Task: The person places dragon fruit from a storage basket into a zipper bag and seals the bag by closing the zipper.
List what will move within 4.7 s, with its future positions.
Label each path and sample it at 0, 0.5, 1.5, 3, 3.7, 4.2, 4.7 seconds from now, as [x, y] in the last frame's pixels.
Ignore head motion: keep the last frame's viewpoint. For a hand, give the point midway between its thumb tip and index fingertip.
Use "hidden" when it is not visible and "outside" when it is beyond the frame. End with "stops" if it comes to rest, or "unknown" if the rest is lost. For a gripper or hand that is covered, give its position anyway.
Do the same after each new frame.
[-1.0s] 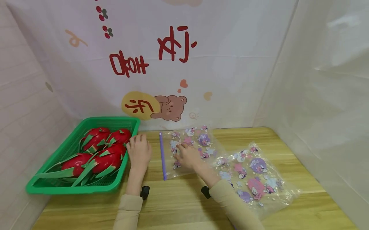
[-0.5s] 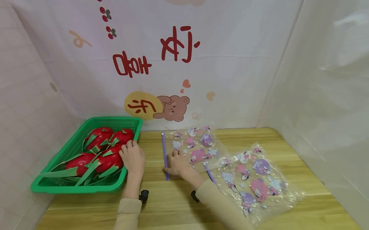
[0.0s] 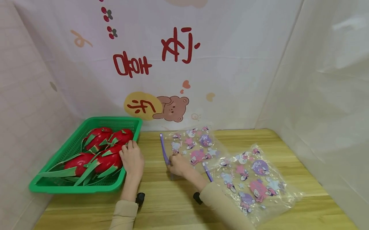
clear cartoon-printed bag with purple zipper: [190, 149] [193, 146] [195, 140] [188, 143] [189, 141] [187, 142] [182, 143]
left hand: [134, 146] [134, 145] [171, 153] [179, 161] [180, 164] [178, 163] [178, 161]
right hand: [169, 166] [174, 159] [185, 147] [200, 139] [204, 131] [202, 133] [198, 137]

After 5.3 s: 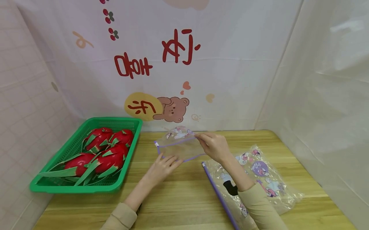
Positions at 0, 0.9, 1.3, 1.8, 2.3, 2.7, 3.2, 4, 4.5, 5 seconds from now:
red dragon fruit with green leaves: [111, 161] [111, 161] [111, 161] [111, 161] [111, 161] [112, 160] [114, 160] [115, 155] [124, 148] [142, 151]
left hand: [178, 162] [175, 164] [177, 162] [174, 164] [150, 147] [122, 155] [121, 162] [120, 156] [127, 151] [146, 157]

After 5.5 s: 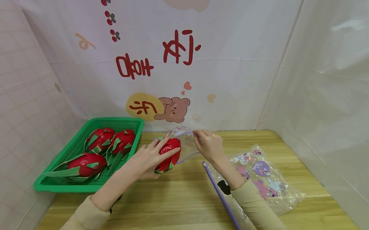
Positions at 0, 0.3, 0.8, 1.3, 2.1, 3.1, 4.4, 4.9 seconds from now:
clear cartoon-printed bag with purple zipper: [185, 142] [180, 136] [180, 136] [181, 137] [184, 139] [185, 140] [181, 141] [182, 142]
red dragon fruit with green leaves: [167, 155] [176, 157] [176, 156] [177, 157] [177, 158] [177, 160] [179, 161] [177, 155]
left hand: [171, 163] [179, 166] [180, 165] [181, 167] [182, 166] [185, 168] [184, 173] [183, 168]
right hand: [195, 134] [192, 134] [190, 136] [190, 136] [188, 142] [188, 145] [186, 147] [189, 144]

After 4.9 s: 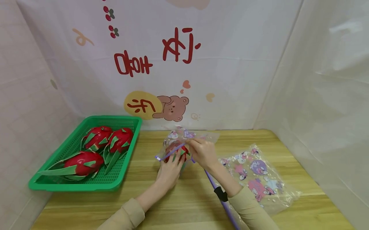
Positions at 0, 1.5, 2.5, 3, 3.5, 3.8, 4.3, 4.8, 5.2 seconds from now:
red dragon fruit with green leaves: [176, 154] [174, 150] [174, 148] [174, 145] [175, 142] [175, 141] stops
left hand: [182, 166] [178, 162] [177, 159] [178, 155] [178, 153] [178, 157] [177, 154] stops
right hand: [188, 143] [185, 143] [182, 142] [181, 138] [183, 137] stops

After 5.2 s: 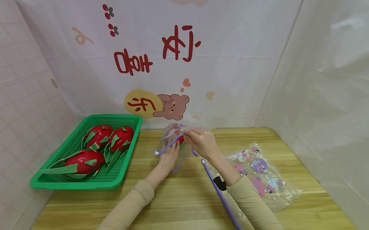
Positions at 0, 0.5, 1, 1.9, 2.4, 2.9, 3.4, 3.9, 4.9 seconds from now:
red dragon fruit with green leaves: [121, 139] [121, 139] [121, 139] [121, 139] [121, 139] [123, 137] [123, 138] [122, 137] [124, 123]
left hand: [176, 152] [176, 149] [176, 148] [182, 166] [141, 131] [129, 130] [129, 139] [128, 138] [127, 126]
right hand: [185, 135] [184, 134] [185, 136] [193, 143] [195, 143] stops

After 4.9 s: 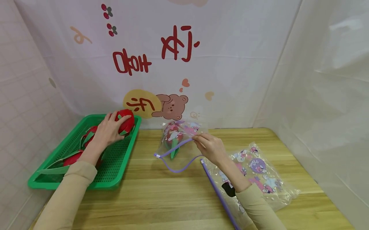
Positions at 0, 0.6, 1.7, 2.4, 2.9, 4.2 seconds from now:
clear cartoon-printed bag with purple zipper: [182, 142] [182, 142] [182, 143] [186, 136] [182, 139] [182, 139]
red dragon fruit with green leaves: [123, 123] [134, 120] [155, 135] [172, 150] [179, 162] [182, 159]
left hand: [126, 126] [137, 128] [158, 146] [175, 163] [182, 174] [188, 171]

